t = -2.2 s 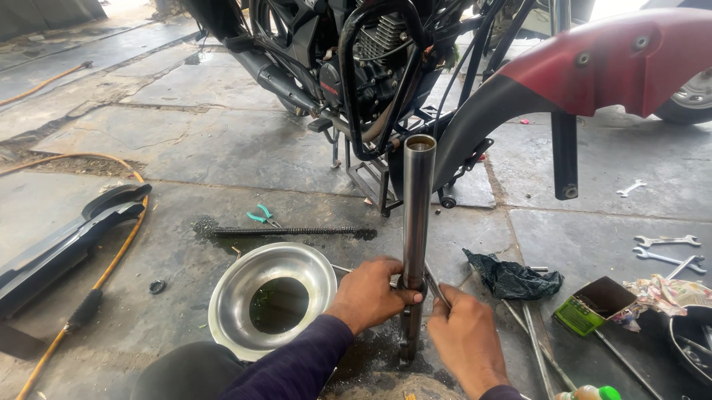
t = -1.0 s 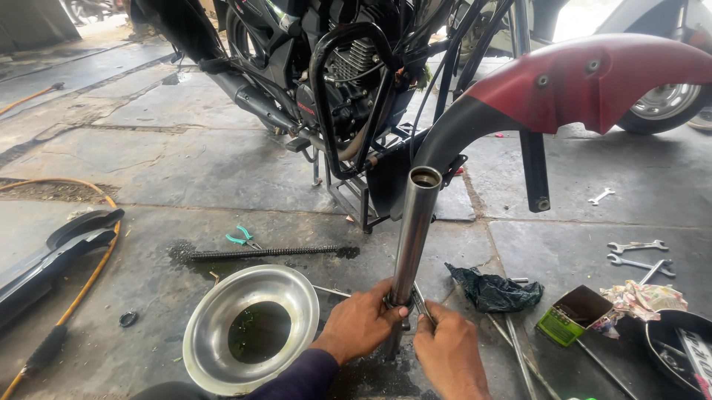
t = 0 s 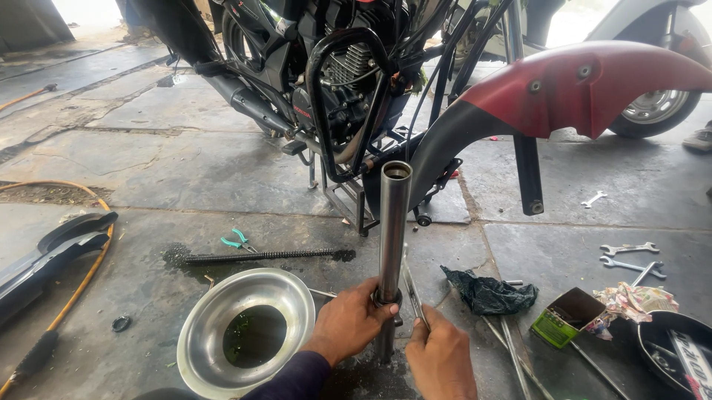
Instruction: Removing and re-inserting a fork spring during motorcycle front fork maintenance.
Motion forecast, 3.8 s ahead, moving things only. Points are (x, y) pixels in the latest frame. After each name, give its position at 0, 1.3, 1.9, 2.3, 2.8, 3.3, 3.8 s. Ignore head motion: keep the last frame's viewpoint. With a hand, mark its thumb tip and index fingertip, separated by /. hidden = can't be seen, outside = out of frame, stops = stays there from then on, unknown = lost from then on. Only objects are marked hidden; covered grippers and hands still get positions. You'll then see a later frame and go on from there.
chrome fork tube: (390, 253) (414, 265) (408, 263) (402, 258) (392, 245) (366, 238) (370, 244)
steel open-end spanner: (413, 296) (421, 303) (414, 307) (413, 302) (404, 296) (392, 291) (386, 300)
left hand: (396, 309)/(384, 286) (403, 324)/(401, 301) (400, 323)/(397, 297) (398, 320)/(391, 302) (400, 312)/(374, 285) (383, 312)/(362, 291) (384, 317)/(356, 297)
right hand: (418, 320)/(420, 309) (422, 318)/(420, 300) (415, 321)/(413, 301) (418, 315)/(423, 301) (414, 322)/(417, 309) (402, 321)/(399, 302) (394, 324)/(397, 304)

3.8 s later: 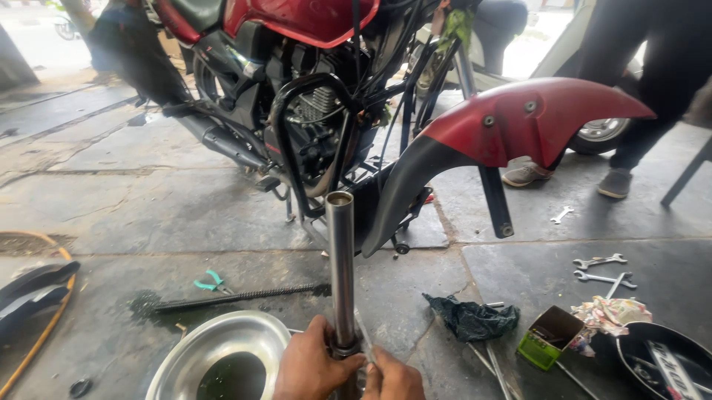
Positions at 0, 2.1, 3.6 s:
chrome fork tube: (343, 283) (319, 285) (310, 304)
steel open-end spanner: (365, 339) hidden outside
left hand: (361, 360)/(332, 341) (354, 303)/(346, 310) (361, 315)/(337, 334)
right hand: (374, 364)/(376, 343) (409, 371)/(403, 360) (444, 336)/(445, 305)

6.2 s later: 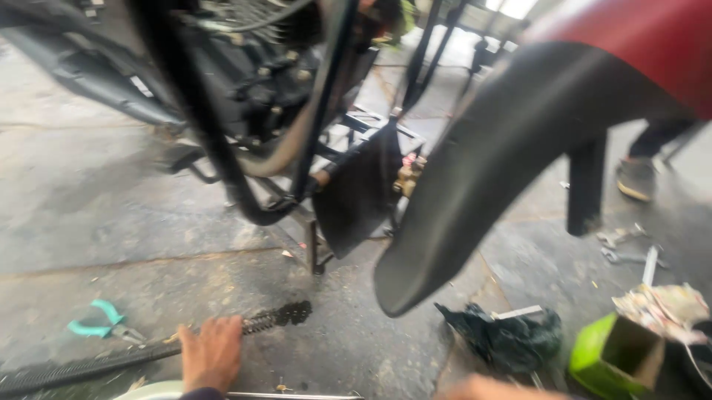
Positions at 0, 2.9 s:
left hand: (229, 336)/(236, 321) outside

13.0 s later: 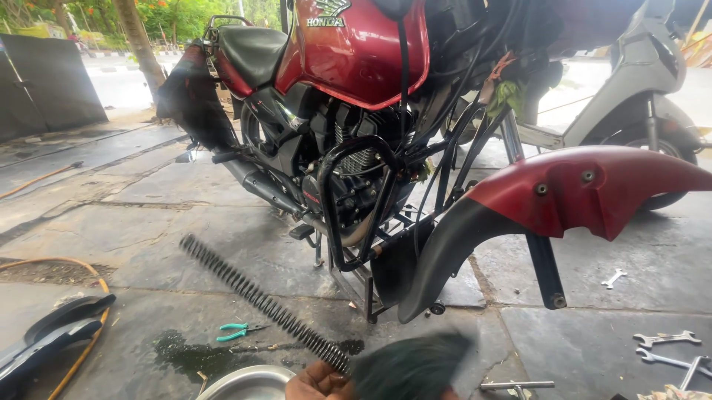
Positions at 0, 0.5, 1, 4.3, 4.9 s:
long coil fork spring: (278, 314) (304, 273) (283, 303) hidden (478, 219)
left hand: (354, 370)/(344, 360) (356, 373)/(352, 351) (324, 352)/(327, 331) (434, 344)/(426, 346) (422, 331)/(416, 355)

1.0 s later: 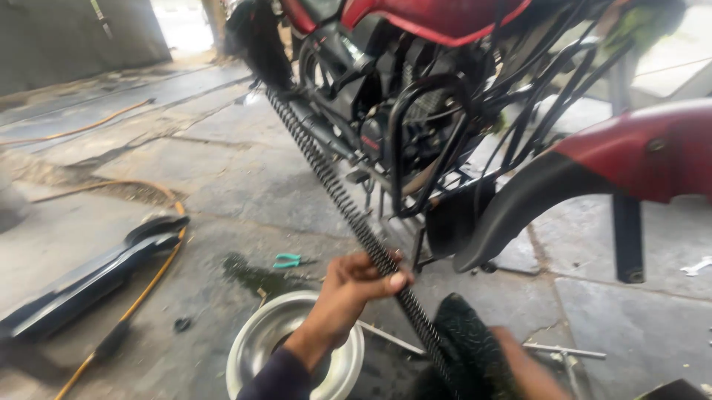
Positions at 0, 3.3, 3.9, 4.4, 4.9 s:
chrome fork tube: hidden (477, 279) (476, 268) (476, 280) (496, 291)
long coil fork spring: (362, 231) hidden (638, 145) (602, 149) (549, 144)
left hand: (399, 281)/(401, 263) (504, 293)/(493, 294) (502, 275)/(491, 297) (505, 290)/(492, 319) (527, 305)/(509, 328)

